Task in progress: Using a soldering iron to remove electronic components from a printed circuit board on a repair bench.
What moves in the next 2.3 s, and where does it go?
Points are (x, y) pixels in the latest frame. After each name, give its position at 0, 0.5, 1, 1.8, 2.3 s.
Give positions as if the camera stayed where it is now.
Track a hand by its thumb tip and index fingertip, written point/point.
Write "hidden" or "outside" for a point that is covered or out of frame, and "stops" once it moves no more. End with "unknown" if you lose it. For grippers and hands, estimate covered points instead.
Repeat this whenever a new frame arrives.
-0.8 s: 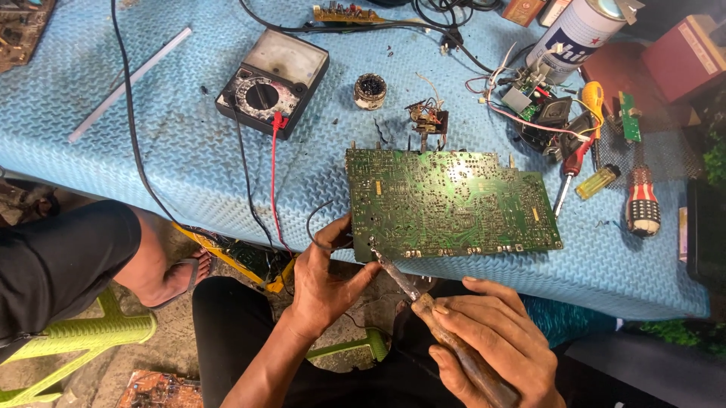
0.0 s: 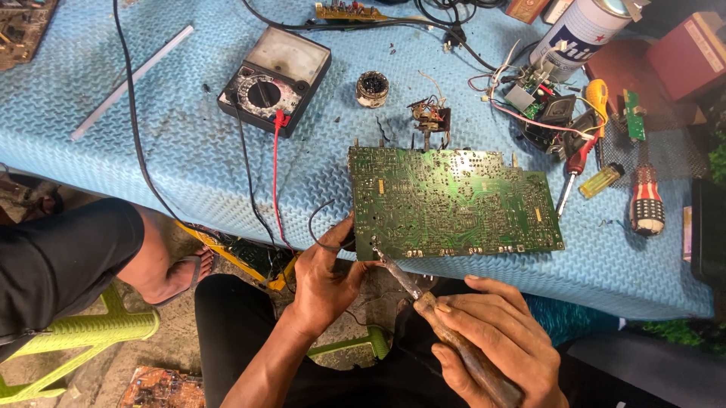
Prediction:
soldering iron with wooden handle: (449, 329) (444, 327) (434, 325) (438, 322) (440, 321)
left hand: (365, 260)/(344, 222) (375, 260)/(348, 218) (375, 261)/(359, 243) (356, 261)/(356, 242) (358, 258)/(360, 253)
right hand: (437, 346)/(440, 314) (432, 343)/(438, 314) (415, 339)/(424, 311) (423, 339)/(429, 307) (428, 338)/(432, 305)

